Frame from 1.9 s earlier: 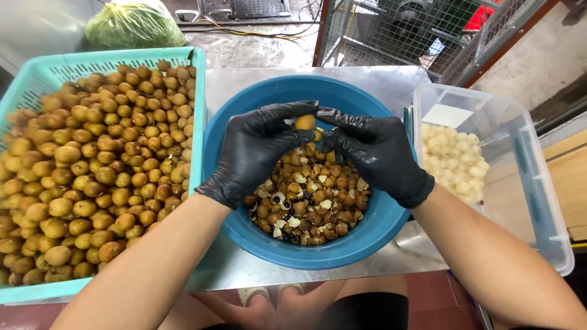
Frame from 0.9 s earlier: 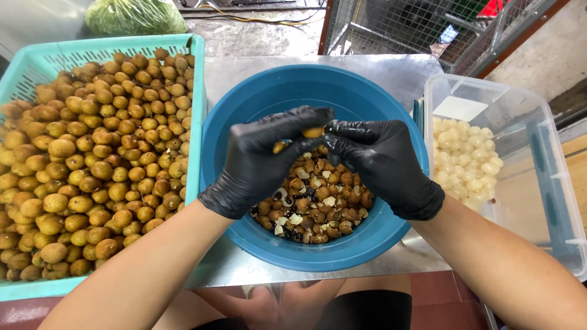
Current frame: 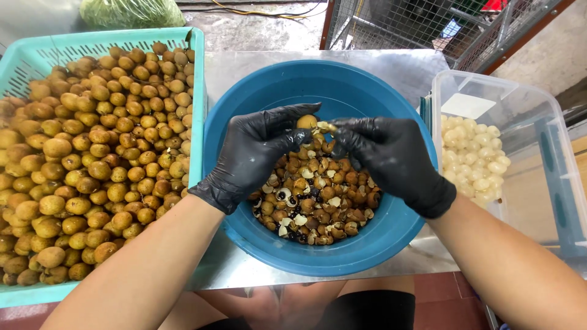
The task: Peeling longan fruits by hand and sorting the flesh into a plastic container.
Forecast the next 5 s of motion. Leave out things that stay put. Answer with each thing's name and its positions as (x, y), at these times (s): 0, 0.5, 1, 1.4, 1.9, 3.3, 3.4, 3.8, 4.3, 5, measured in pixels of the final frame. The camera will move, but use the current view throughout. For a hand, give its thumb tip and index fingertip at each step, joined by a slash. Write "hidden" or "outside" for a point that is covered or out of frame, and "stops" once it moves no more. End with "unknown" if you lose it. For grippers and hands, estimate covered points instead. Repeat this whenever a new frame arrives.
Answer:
small metal peeling tool: (327, 126) (333, 133) (331, 138) (334, 140) (331, 144) (329, 144) (329, 141) (336, 140) (332, 142) (334, 147)
longan fruit: (307, 123) (318, 136) (315, 133) (322, 136) (316, 141) (317, 143) (315, 140) (323, 138) (320, 137) (315, 143)
left hand: (308, 138)/(317, 108) (318, 150)/(321, 120) (318, 147)/(318, 111) (320, 152)/(320, 120) (317, 152)/(322, 126) (317, 148)/(323, 123) (318, 151)/(323, 127) (314, 152)/(329, 117) (318, 140)/(331, 118) (314, 151)/(324, 114)
right hand: (343, 139)/(335, 128) (337, 150)/(333, 139) (345, 158)/(338, 138) (346, 163)/(335, 139) (346, 160)/(336, 143) (350, 160)/(332, 136) (350, 160)/(331, 137) (343, 156)/(338, 134) (342, 154)/(333, 143) (329, 154)/(331, 138)

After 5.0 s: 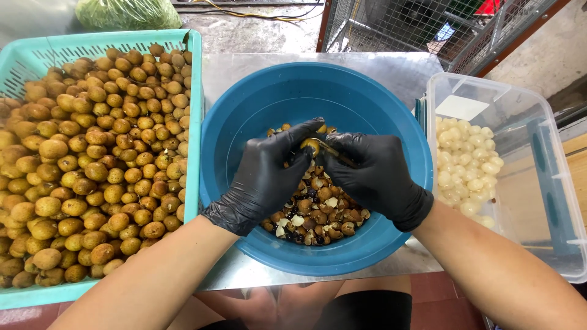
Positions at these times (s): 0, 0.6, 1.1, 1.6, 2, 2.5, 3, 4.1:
small metal peeling tool: (330, 150) (341, 141) (323, 154) (350, 133) (335, 140) (335, 148) (354, 136) (328, 131)
longan fruit: (311, 147) (316, 148) (312, 154) (320, 162) (319, 156) (307, 144) (324, 141) hidden
left hand: (310, 154)/(320, 118) (311, 150)/(319, 130) (311, 155)/(313, 131) (324, 163)/(327, 134) (320, 157)/(326, 142) (305, 146)/(313, 134) (306, 147)/(312, 125) (282, 131)/(287, 109)
right hand: (325, 158)/(327, 141) (334, 150)/(331, 142) (322, 165)/(319, 145) (344, 147)/(337, 146) (339, 158)/(330, 148) (327, 157)/(331, 149) (333, 145)/(329, 135) (336, 145)/(328, 125)

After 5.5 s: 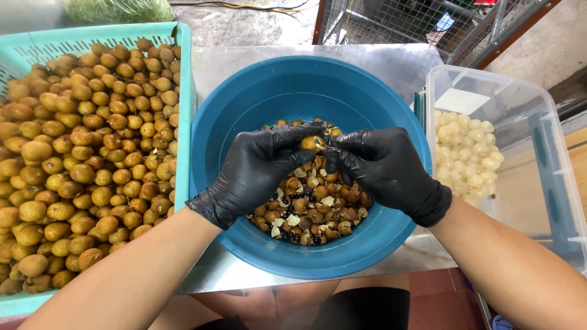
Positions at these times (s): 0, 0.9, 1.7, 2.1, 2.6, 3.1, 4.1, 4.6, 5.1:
small metal peeling tool: (324, 146) (325, 150) (325, 158) (326, 158) (328, 158) (327, 153) (331, 143) (328, 143) (326, 144)
left hand: (311, 159)/(321, 129) (309, 159)/(316, 137) (311, 155)/(317, 130) (304, 146)/(312, 136) (313, 160)/(315, 136) (310, 156)/(317, 134) (317, 155)/(328, 126) (311, 156)/(326, 128) (312, 145)/(318, 130)
right hand: (337, 157)/(331, 149) (335, 167)/(330, 148) (341, 173)/(331, 149) (345, 180)/(336, 152) (340, 172)/(335, 150) (344, 174)/(335, 150) (335, 153)/(331, 159) (335, 161)/(327, 158) (330, 153)/(326, 156)

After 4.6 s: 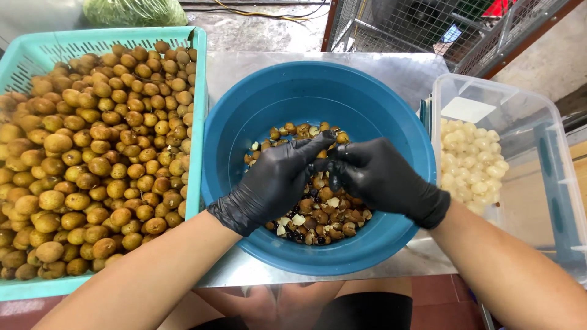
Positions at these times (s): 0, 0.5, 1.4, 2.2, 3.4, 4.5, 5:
small metal peeling tool: (334, 148) (331, 148) (327, 155) (345, 143) (349, 141) (406, 132) (354, 142)
left hand: (318, 159)/(332, 132) (318, 148)/(325, 134) (320, 163)/(324, 140) (308, 153)/(318, 138) (324, 166)/(337, 150) (159, 125)/(157, 121) (189, 122)/(181, 102)
right hand: (341, 165)/(332, 162) (336, 157)/(331, 160) (329, 171)/(327, 151) (339, 153)/(339, 148) (341, 157)/(333, 154) (390, 147)/(403, 132) (360, 147)/(354, 137)

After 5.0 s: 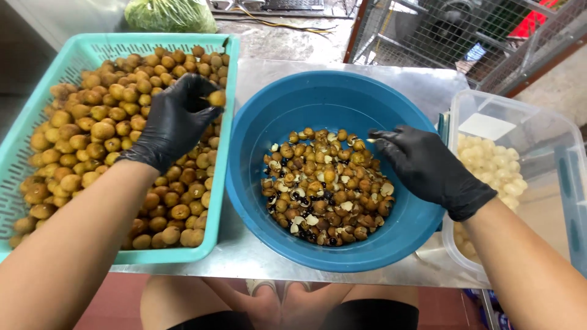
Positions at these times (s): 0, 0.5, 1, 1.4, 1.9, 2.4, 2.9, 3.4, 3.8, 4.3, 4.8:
small metal peeling tool: (373, 140) (359, 143) (351, 150) (357, 152) (361, 163) (362, 163) (360, 167) (359, 171) (357, 162) (355, 170) (357, 163)
longan fruit: (216, 98) (333, 134) (340, 143) (344, 154) (348, 163) (349, 160) (350, 166) (345, 172) (346, 160) (341, 163) (340, 167)
left hand: (220, 114)/(215, 95) (332, 143)/(341, 112) (339, 155)/(347, 130) (349, 164)/(354, 137) (349, 172)/(359, 142) (349, 171)/(360, 141) (342, 181)/(360, 144) (343, 165)/(357, 154) (344, 163)/(355, 147) (337, 160)/(348, 154) (343, 176)/(356, 140)
right hand: (379, 145)/(374, 137) (368, 153)/(366, 137) (367, 162)/(364, 146) (363, 167)/(360, 153) (370, 173)/(367, 158) (375, 175)/(370, 158) (373, 178)/(366, 164) (368, 181)/(358, 169) (367, 177)/(358, 164) (364, 185)/(356, 174) (359, 178)/(357, 157)

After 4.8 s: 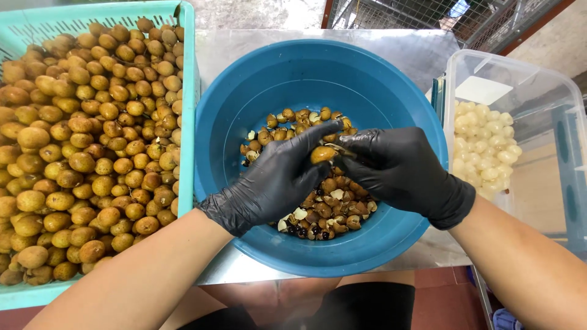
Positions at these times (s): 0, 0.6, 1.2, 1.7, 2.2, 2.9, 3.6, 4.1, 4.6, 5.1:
small metal peeling tool: (341, 149) (347, 128) (356, 145) (346, 145) (362, 121) (391, 118) (373, 134) (441, 98) (345, 115) (317, 117)
longan fruit: (322, 155) (324, 145) (325, 149) (325, 146) (343, 164) (350, 117) (361, 150) (421, 108) hidden hidden
longan fruit: hidden hidden hidden hidden hidden hidden hidden hidden (265, 89) (300, 106)
left hand: (325, 165)/(338, 123) (324, 151)/(324, 125) (329, 153)/(332, 132) (327, 146)/(322, 127) (341, 162)/(355, 129) (301, 123)/(317, 75) (177, 116)/(167, 119) (168, 108)/(170, 103) (254, 98)/(264, 67) (294, 112)/(311, 89)
right hand: (344, 166)/(341, 142) (348, 147)/(345, 132) (345, 160)/(343, 140) (339, 154)/(338, 131) (359, 139)/(350, 134) (355, 132)/(353, 113) (360, 162)/(364, 137) (417, 125)/(427, 105) (364, 121)/(351, 98) (334, 133)/(330, 113)

